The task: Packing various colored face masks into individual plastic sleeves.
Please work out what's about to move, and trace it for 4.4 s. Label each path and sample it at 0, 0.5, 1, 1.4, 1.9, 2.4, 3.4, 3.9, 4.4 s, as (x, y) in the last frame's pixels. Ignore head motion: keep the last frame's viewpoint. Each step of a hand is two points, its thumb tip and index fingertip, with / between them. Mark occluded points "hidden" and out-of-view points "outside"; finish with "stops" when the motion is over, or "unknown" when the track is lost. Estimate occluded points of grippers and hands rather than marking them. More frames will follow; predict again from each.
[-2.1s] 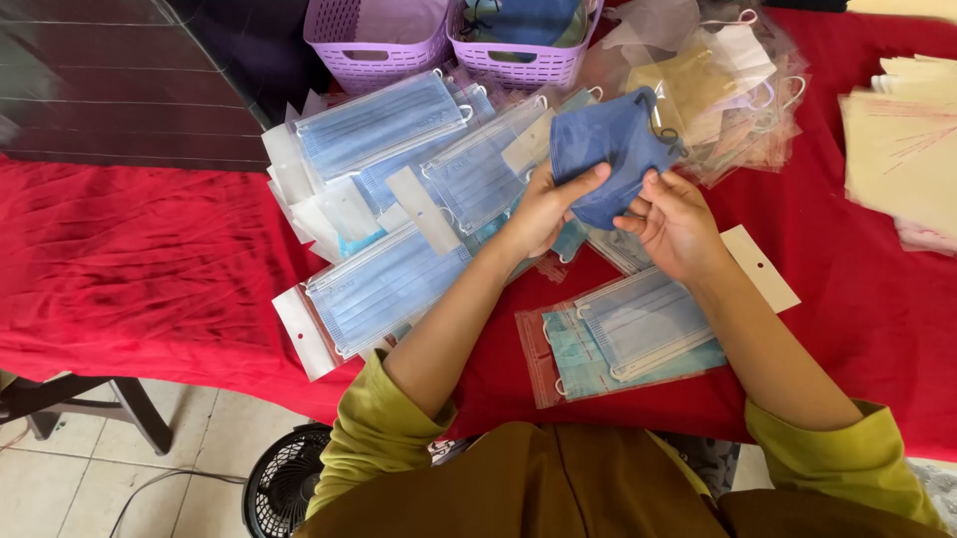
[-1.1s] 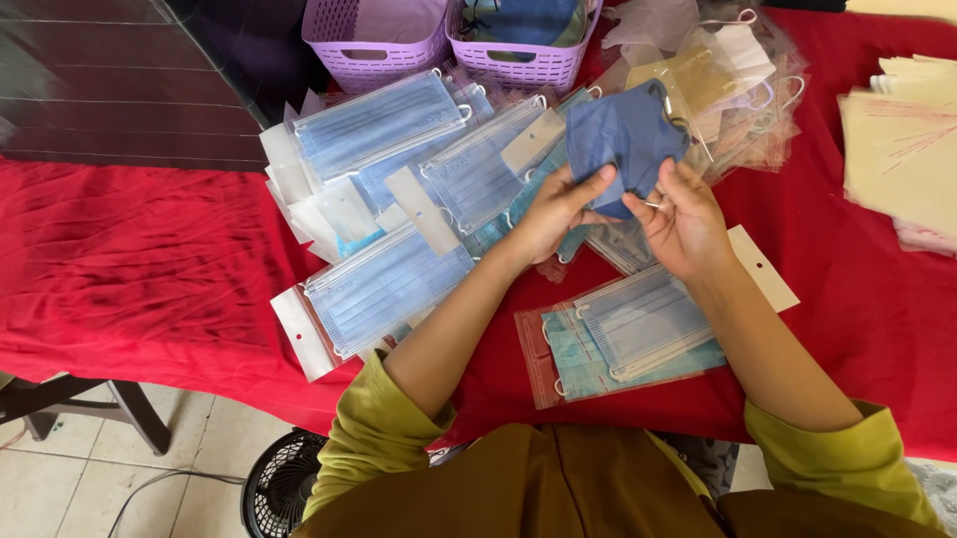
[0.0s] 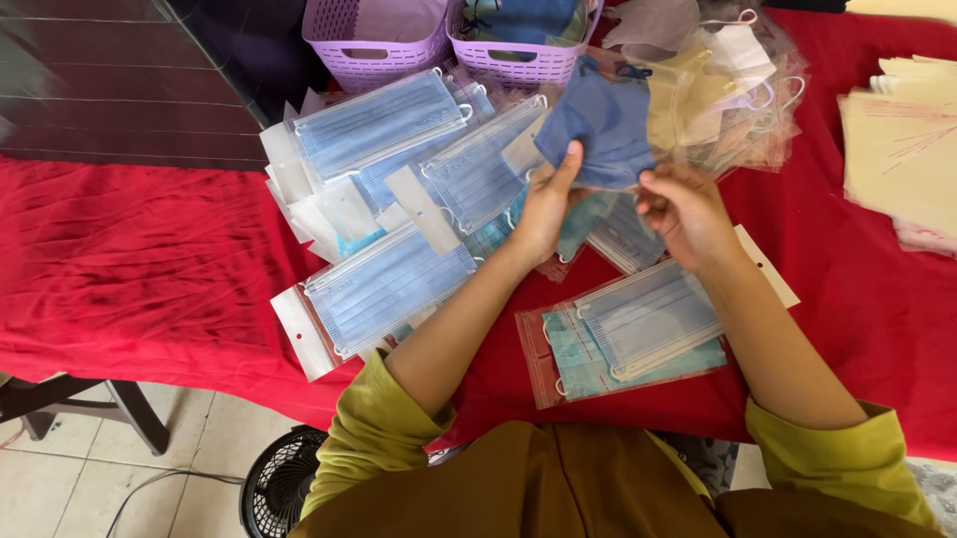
blue cloth mask in clear sleeve: (601, 123) (693, 111) (687, 112) stops
blue cloth mask: (523, 19) (523, 19) (523, 19) outside outside (573, 69) (613, 201) (614, 203) (622, 209)
clear plastic sleeve: hidden hidden hidden hidden hidden hidden hidden (916, 149) (842, 53)
left hand: (581, 142)/(592, 134) (582, 154)/(582, 113) (562, 7)/(534, 19) outside/(528, 63) outside/(542, 27) outside (585, 216)/(589, 176) (592, 206)/(591, 189) (625, 192)/(614, 151)
right hand: (643, 178)/(649, 180) (735, 148)/(759, 126) (689, 161)/(702, 138) (648, 191)/(650, 166) (649, 188)/(651, 161) (650, 187)/(651, 158) (865, 152)/(905, 132) (898, 171)/(921, 177) (782, 132)/(800, 63)

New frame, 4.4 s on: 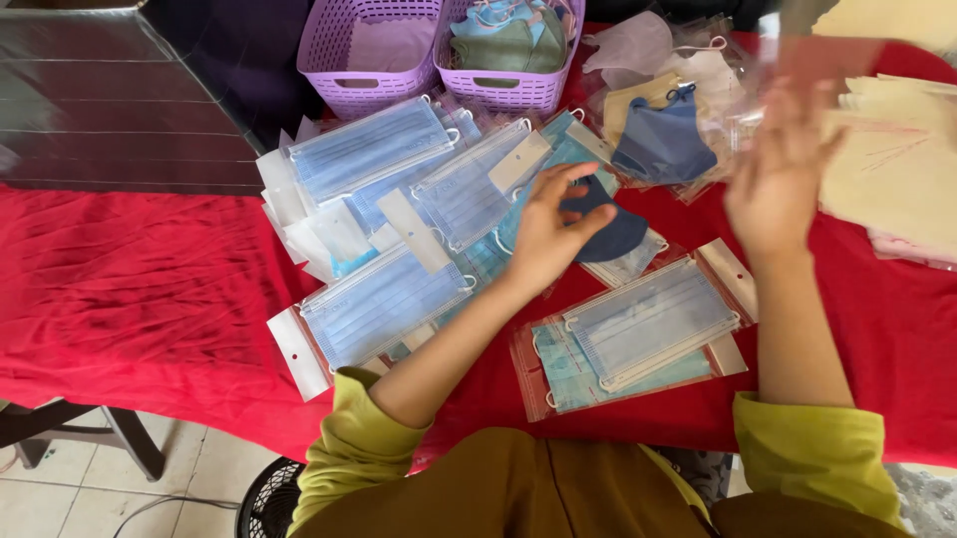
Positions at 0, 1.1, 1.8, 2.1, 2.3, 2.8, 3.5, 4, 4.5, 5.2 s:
blue cloth mask: (607, 224) (604, 228) (604, 228) (604, 228) (594, 227) (600, 231) (621, 230) (610, 232) (624, 232) (615, 187)
clear plastic sleeve: (808, 75) (665, 141) (610, 214) (590, 197) (576, 182) (575, 157) (576, 149) (573, 145) (564, 145) (626, 119)
left hand: (609, 208)/(598, 169) (604, 173)/(594, 155) (594, 179)/(593, 118) (570, 165)/(512, 101) (559, 152)/(491, 96) (544, 143)/(469, 96) (538, 141)/(463, 96) (535, 139)/(465, 94) (512, 132)/(477, 96) (596, 180)/(597, 165)
right hand: (758, 149)/(770, 85) (644, 180)/(631, 165) (647, 189)/(641, 155) (652, 177)/(642, 163) (598, 229)/(611, 179) (617, 224)/(616, 162) (646, 221)/(620, 188) (635, 227)/(635, 182) (650, 206)/(633, 207) (650, 197)/(670, 126)

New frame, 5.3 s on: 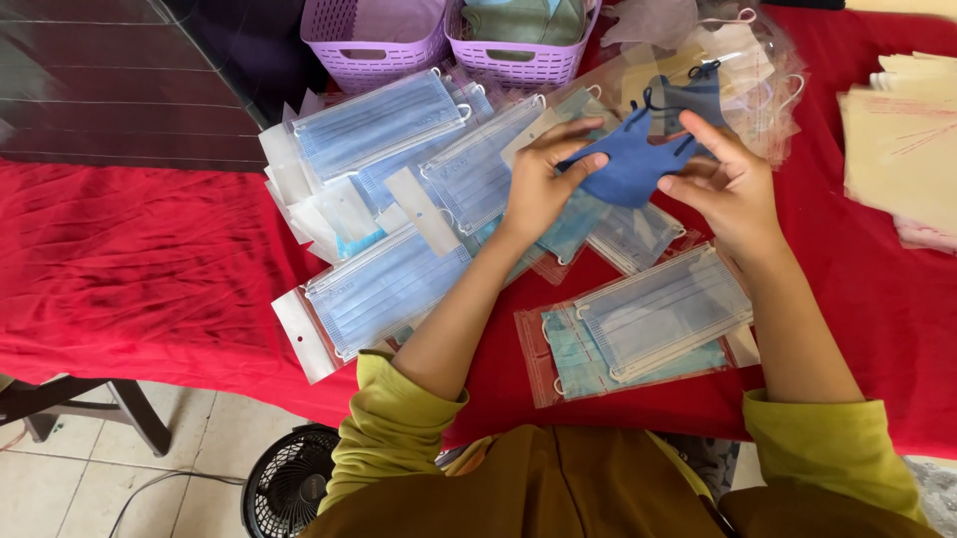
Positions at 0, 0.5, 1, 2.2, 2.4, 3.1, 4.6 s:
blue cloth mask: (628, 161) (616, 152) (622, 170) (615, 220) (621, 216) (637, 164) (612, 181)
clear plastic sleeve: (643, 96) (622, 122) (629, 171) (586, 189) (576, 181) (555, 148) (612, 119)
left hand: (605, 157)/(608, 148) (596, 143)/(599, 133) (613, 157)/(611, 144) (588, 182)/(587, 150) (582, 163)/(575, 129) (545, 121)/(530, 100) (574, 134)/(572, 85)
right hand: (659, 185)/(683, 113) (640, 197)/(664, 165) (646, 181)/(656, 152) (631, 195)/(641, 186) (644, 189)/(652, 182) (676, 154)/(682, 151) (653, 169)/(658, 160)

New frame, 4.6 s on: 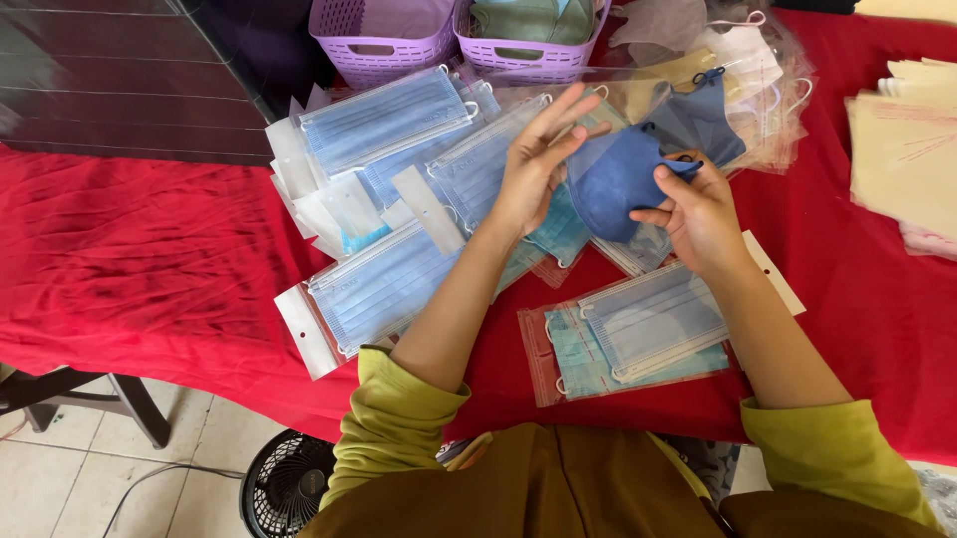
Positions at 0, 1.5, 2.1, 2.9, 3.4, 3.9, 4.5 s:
blue cloth mask: (619, 182) (623, 197) (628, 166) (621, 156) (617, 151) (610, 162) (622, 158)
left hand: (582, 134)/(582, 85) (619, 172)/(632, 123) (609, 148)/(620, 129) (624, 164)/(626, 139) (609, 143)/(616, 137) (612, 151)/(620, 144) (612, 162)/(616, 161)
right hand: (661, 170)/(666, 162) (643, 178)/(658, 166) (654, 167)/(656, 152) (687, 156)/(636, 158) (669, 161)/(622, 163) (660, 170)/(623, 184) (691, 151)/(655, 174)

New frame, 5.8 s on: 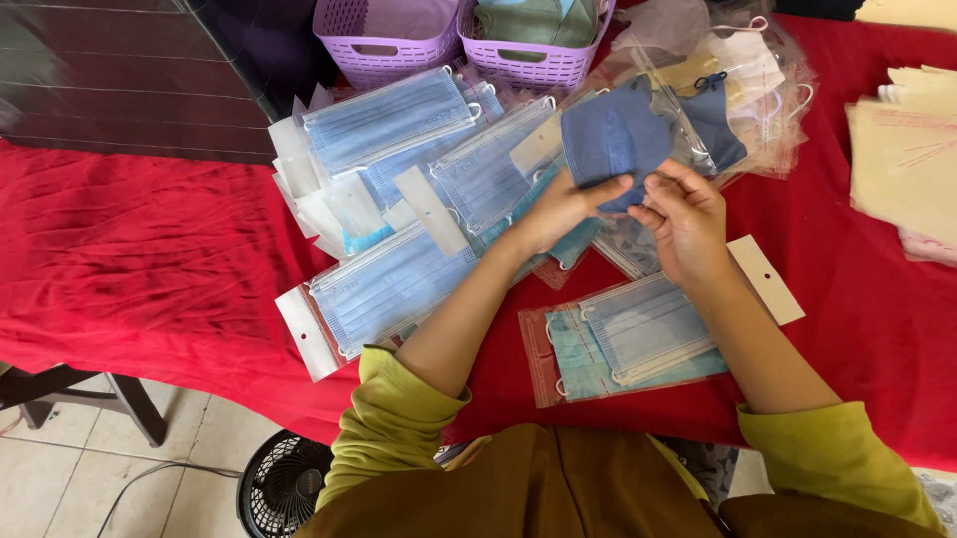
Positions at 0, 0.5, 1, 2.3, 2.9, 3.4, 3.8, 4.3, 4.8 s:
blue cloth mask: (616, 140) (614, 140) (600, 127) (695, 130) stops
clear plastic sleeve: (631, 134) (632, 137) (614, 125) (695, 128) stops
olive green cloth mask: (528, 24) (528, 24) (528, 24) (535, 12) (537, 6) (588, 197) (622, 220) (627, 227) (631, 241)
clear plastic sleeve: hidden hidden hidden hidden hidden hidden hidden (916, 165) (825, 100)
left hand: (649, 180)/(638, 166) (638, 173)/(631, 165) (612, 149)/(621, 151) (606, 15)/(553, 79) (545, 11)/(537, 38) (653, 204)/(690, 185) (677, 261)/(655, 221) (667, 263)/(645, 240) (660, 220)/(663, 187)
right hand: (654, 184)/(655, 166) (658, 183)/(660, 163) (633, 181)/(635, 190) (642, 195)/(645, 179) (644, 196)/(646, 181) (709, 160)/(720, 146) (855, 163)/(891, 150) (893, 185)/(910, 196) (819, 128)/(800, 133)

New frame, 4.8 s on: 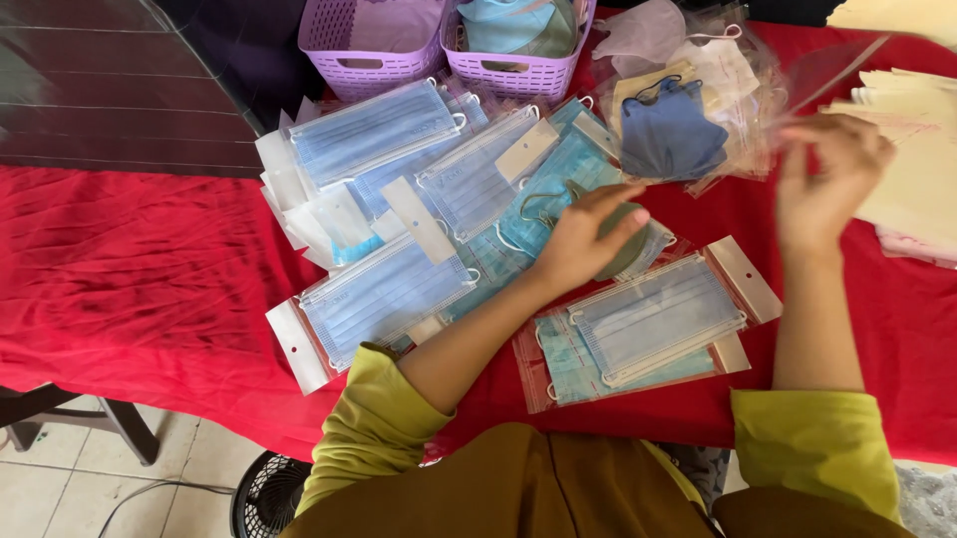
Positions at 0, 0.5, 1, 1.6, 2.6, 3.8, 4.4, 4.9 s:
clear plastic sleeve: (800, 97) (656, 187) (620, 115) (628, 129) (678, 169) (577, 99) stops
left hand: (643, 218)/(646, 186) (606, 178)/(559, 131) (595, 163)/(551, 110) (602, 177)/(580, 134) (634, 215)/(636, 190) (555, 132)/(542, 127) stops
right hand: (796, 124)/(778, 130) (648, 184)/(652, 206) (665, 194)/(671, 128) (635, 188)/(655, 139) (649, 239)/(657, 225) (591, 232)/(602, 181) (641, 202)/(660, 178) (649, 219)/(631, 162)

